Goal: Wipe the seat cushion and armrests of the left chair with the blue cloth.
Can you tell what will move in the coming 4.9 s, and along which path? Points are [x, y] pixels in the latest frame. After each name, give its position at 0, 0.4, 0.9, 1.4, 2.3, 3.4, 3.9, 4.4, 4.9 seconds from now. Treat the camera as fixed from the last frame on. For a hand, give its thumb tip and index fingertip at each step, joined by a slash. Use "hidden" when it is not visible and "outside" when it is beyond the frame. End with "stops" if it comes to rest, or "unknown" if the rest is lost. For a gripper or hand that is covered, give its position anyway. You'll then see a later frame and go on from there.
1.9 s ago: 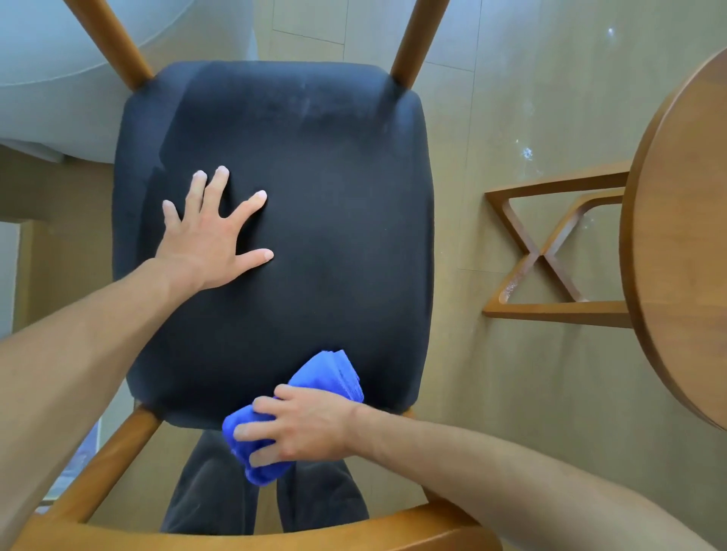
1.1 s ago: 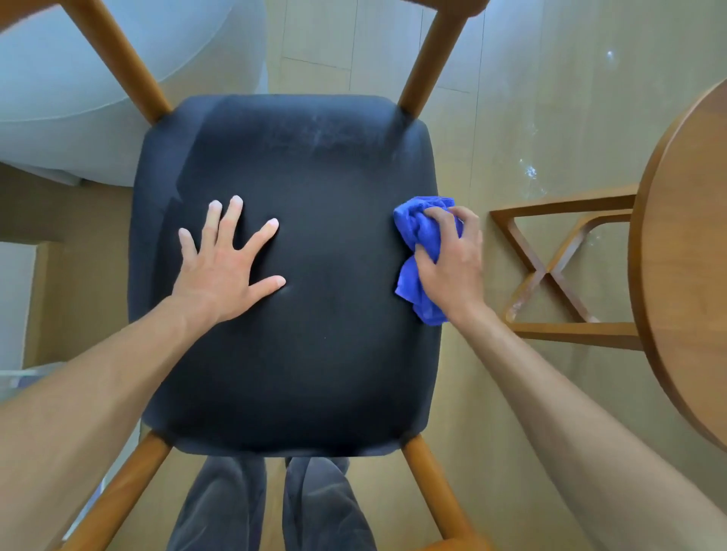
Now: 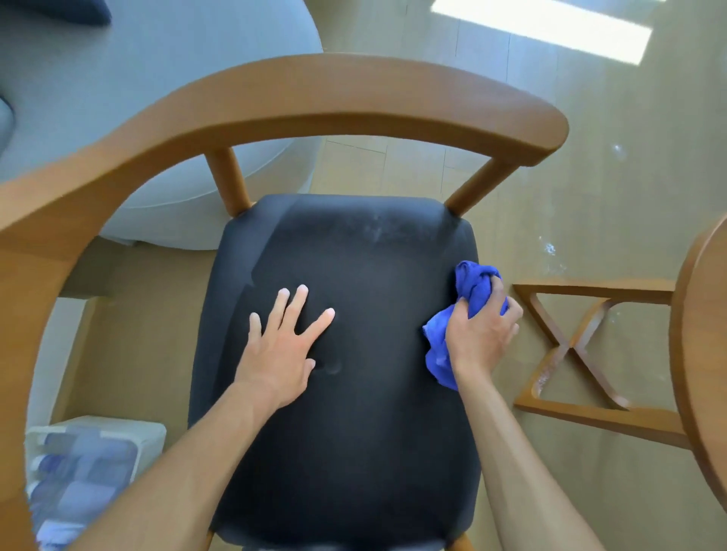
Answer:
blue cloth: [463, 320] [389, 241] [426, 233] [233, 293] [334, 381] [266, 462] [295, 449] [323, 437] [350, 377]
left hand: [313, 353]/[328, 302] [311, 356]/[323, 300] [300, 374]/[325, 323] [309, 392]/[326, 344] [253, 430]/[265, 387] [200, 344]/[190, 321] unknown
right hand: [468, 299]/[493, 277] [383, 231]/[395, 198] [422, 224]/[423, 191] [228, 316]/[193, 296] [339, 405]/[306, 375] [260, 472]/[228, 492] unknown

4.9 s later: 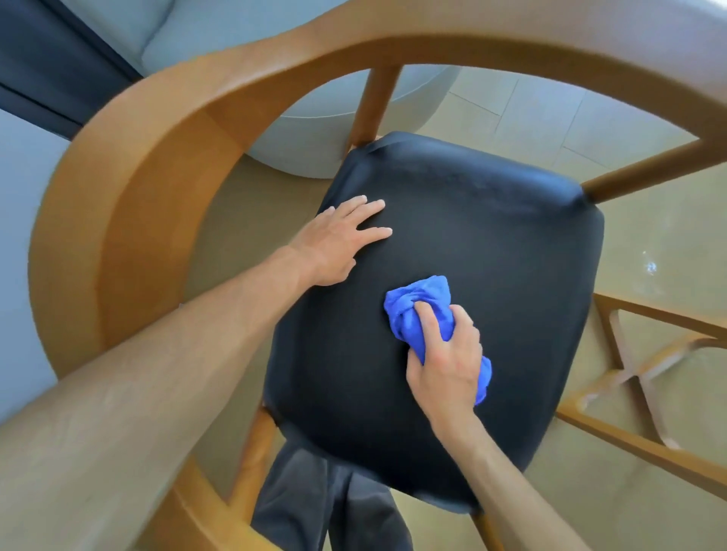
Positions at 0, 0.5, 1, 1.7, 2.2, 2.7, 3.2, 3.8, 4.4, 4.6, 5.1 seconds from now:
blue cloth: [436, 333] [450, 361] [568, 236] [559, 288] outside [499, 8] [615, 32] [416, 36] [275, 98] [315, 74] [115, 273]
left hand: [349, 253]/[387, 223] [374, 277]/[389, 223] [399, 302]/[403, 229] [391, 256]/[406, 210] [466, 135]/[501, 44] [429, 53]/outside [437, 26]/outside [456, 50]/outside [318, 88]/outside [352, 75]/outside [176, 272]/[32, 216]
right hand: [425, 348]/[421, 308] [463, 364]/[423, 354] [556, 229]/[594, 203] [548, 294]/[561, 250] outside [460, 8]/outside [573, 19]/outside outside [469, 14]/outside [462, 15]/outside [434, 23]/outside

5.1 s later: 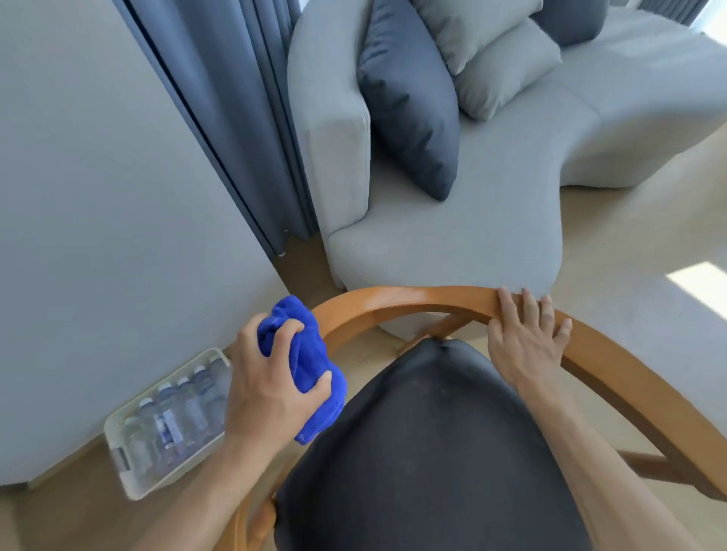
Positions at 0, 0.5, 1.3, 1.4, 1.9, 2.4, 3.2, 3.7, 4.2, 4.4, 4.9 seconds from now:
blue cloth: [302, 366] [295, 371] [251, 529] [250, 546] outside outside outside outside outside outside outside
left hand: [322, 377]/[294, 329] [322, 383]/[286, 336] [280, 532]/[226, 497] outside/[223, 520] outside outside outside outside outside/[255, 550] outside/[265, 524] outside/[247, 549]
right hand: [499, 318]/[505, 287] [326, 339]/[305, 302] [279, 386]/[267, 334] [274, 386]/[265, 335] [270, 391]/[262, 337] outside outside outside outside outside outside

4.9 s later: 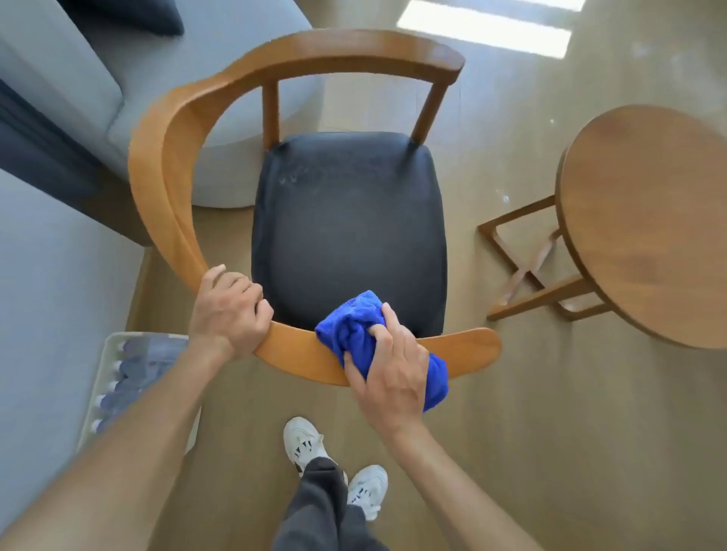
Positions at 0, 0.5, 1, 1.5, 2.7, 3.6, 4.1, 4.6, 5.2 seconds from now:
blue cloth: [375, 345] [479, 350] [329, 355] [434, 354] [386, 364] [388, 374] [475, 387] [404, 406] [451, 382]
left hand: [260, 299]/[251, 313] [260, 300]/[249, 314] [260, 297]/[252, 313] [263, 299]/[264, 283] [195, 192]/[196, 173] [294, 299]/[290, 274] [421, 369]/[442, 333] [420, 367]/[441, 336] [423, 377]/[448, 343]
right hand: [351, 352]/[371, 333] [468, 335]/[494, 319] [303, 337]/[336, 320] [425, 338]/[459, 324] [372, 375]/[385, 342] [370, 380]/[412, 370] [482, 372]/[517, 378] [409, 403]/[432, 396] [458, 383]/[479, 380]

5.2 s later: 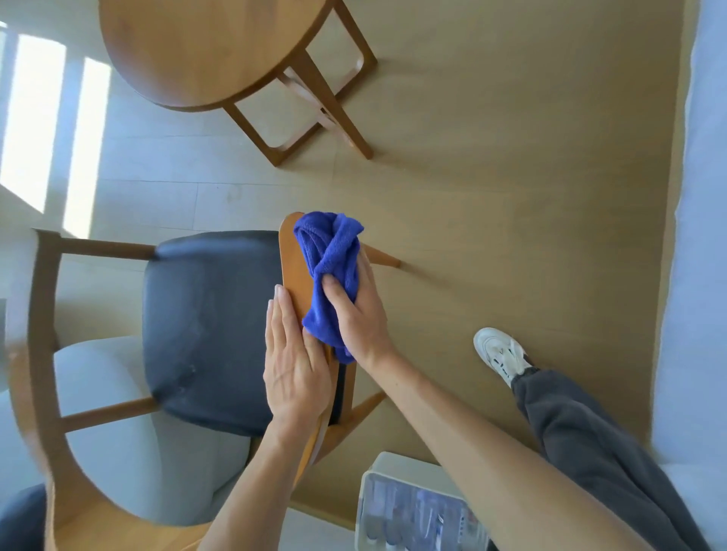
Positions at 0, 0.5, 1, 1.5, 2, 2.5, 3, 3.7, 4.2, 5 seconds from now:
blue cloth: [329, 278] [345, 344] [333, 404] [334, 357] [320, 375] [258, 457] [248, 512] [276, 533] outside outside
left hand: [308, 321]/[280, 284] [302, 324]/[276, 289] [253, 442]/[247, 403] [249, 454]/[242, 415] [251, 453]/[237, 421] [203, 519]/[193, 498] [225, 530]/outside outside outside outside
right hand: [326, 273]/[334, 241] [333, 338]/[341, 304] [317, 409]/[343, 374] [323, 354]/[333, 330] [308, 381]/[331, 339] [255, 475]/[236, 444] [269, 477]/[221, 488] [212, 501]/[200, 535] [261, 521]/[234, 521] [281, 498]/[236, 519]

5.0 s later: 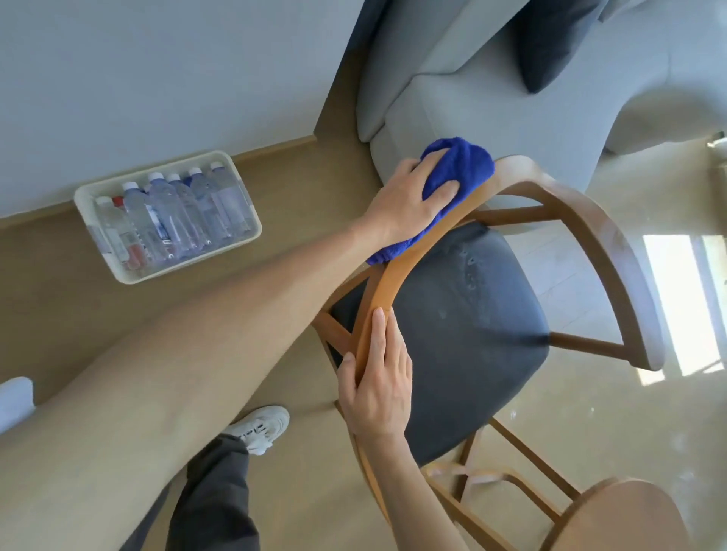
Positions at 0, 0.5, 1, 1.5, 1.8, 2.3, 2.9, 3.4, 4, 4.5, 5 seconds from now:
blue cloth: [438, 193] [370, 272] [471, 161] [433, 186] [493, 156] [486, 154] [497, 154] [575, 170] [584, 185] [609, 218] [640, 285]
left hand: [452, 181]/[448, 163] [382, 249]/[384, 251] [496, 142]/[495, 147] [454, 166]/[466, 155] [522, 141]/[524, 137] [510, 140]/[509, 145] [522, 147]/[533, 144] [595, 176]/[597, 176] [611, 190]/[613, 194] [639, 226]/[635, 233] [663, 292]/[657, 300]
right hand: [353, 354]/[382, 313] [356, 348]/[380, 312] [349, 347]/[378, 305] [492, 157]/[516, 144] [505, 162]/[525, 157] [502, 162]/[524, 154] [502, 164]/[523, 155] [492, 153]/[529, 149] [604, 229]/[630, 235] [621, 268]/[645, 283] [639, 292]/[664, 310]

